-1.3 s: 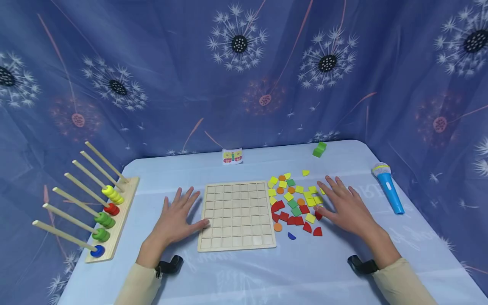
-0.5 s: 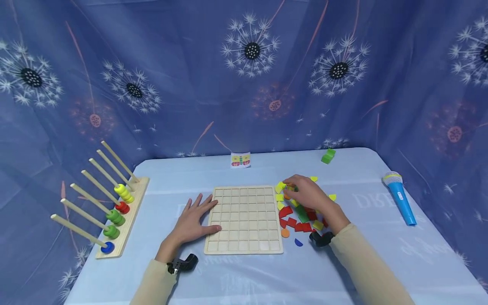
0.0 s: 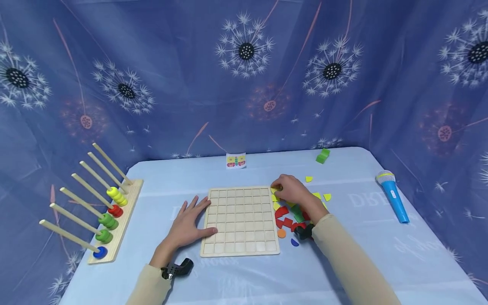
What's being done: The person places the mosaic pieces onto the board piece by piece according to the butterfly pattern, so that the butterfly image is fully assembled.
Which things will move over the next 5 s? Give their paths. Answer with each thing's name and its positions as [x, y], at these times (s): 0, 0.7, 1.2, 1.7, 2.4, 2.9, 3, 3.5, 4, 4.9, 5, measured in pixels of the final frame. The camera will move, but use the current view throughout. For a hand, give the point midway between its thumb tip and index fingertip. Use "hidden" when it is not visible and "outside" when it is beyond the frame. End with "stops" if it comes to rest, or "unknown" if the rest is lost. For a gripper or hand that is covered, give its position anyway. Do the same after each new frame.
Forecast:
yellow quarter-circle tile: [274, 191] [273, 189] [275, 190] [259, 191] [230, 195] [221, 200] [220, 201] [214, 201] stops
right hand: [274, 191] [273, 190] [276, 192] [260, 194] [231, 199] [222, 203] [219, 204] [213, 204] [214, 205] [274, 179] [279, 182]

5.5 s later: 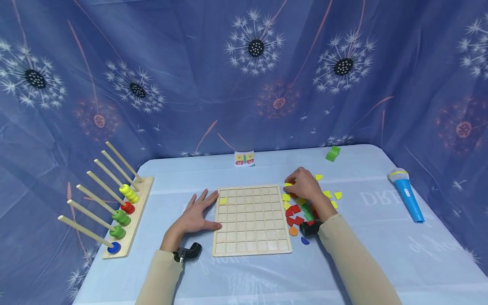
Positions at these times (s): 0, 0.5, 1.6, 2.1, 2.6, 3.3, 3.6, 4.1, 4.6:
yellow square tile: [288, 185] [277, 180] [237, 195] [231, 200] stops
yellow quarter-circle tile: [301, 179] [301, 179] [301, 179] [301, 179] [301, 179] [301, 179] [301, 179] [299, 178] [280, 180]
right hand: [286, 187] [274, 182] [237, 197] [229, 202] [247, 193] [291, 180] [302, 180] [299, 178] [279, 181]

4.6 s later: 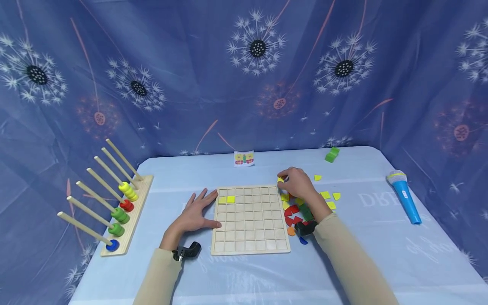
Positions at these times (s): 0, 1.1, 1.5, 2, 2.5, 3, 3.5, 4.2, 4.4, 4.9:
yellow quarter-circle tile: [280, 180] [238, 198] stops
orange round tile: [291, 182] [291, 182] [291, 182] [291, 182] [290, 182] [290, 182] [285, 182] [261, 189] [254, 193] [248, 197]
right hand: [278, 181] [240, 202] [238, 203] [251, 194] [277, 182] [289, 181] [283, 183] [258, 191] [251, 195] [244, 201]

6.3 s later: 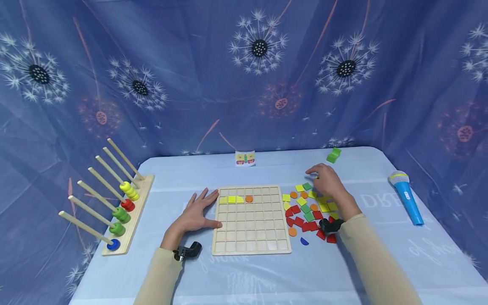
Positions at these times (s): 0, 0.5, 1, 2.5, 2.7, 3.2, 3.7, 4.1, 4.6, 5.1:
yellow quarter-circle tile: [317, 181] [317, 183] [311, 184] [287, 185] [276, 187] [260, 195] [258, 199] stops
right hand: [313, 178] [322, 185] [314, 186] [289, 189] [278, 190] [260, 198] [257, 203] [268, 197] [290, 189] [294, 191]

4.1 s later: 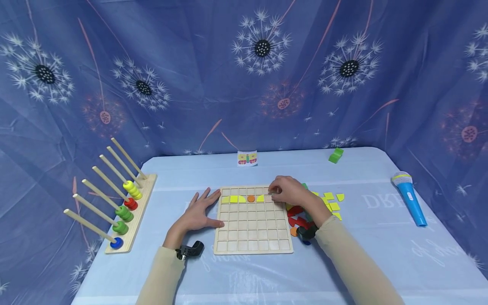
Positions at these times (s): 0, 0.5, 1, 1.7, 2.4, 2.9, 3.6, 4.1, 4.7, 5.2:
yellow square tile: [299, 188] [298, 188] [297, 188] [293, 187] [276, 193] [268, 198] stops
right hand: [271, 197] [292, 189] [296, 191] [292, 189] [275, 195] [267, 200] [282, 204] [289, 208] [301, 209] [293, 209]

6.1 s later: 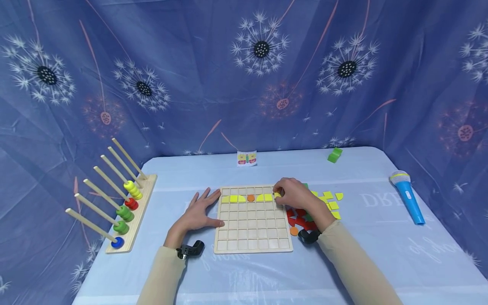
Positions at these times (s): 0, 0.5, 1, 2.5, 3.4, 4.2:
wooden grid board: [252, 218] [252, 218] [252, 218] [263, 221] stops
yellow square tile: hidden hidden hidden [295, 196] [270, 197] [241, 207]
left hand: [221, 209] [221, 208] [222, 210] [230, 215] unknown
right hand: [275, 198] [273, 200] [276, 200] [294, 199] [270, 200] [240, 210]

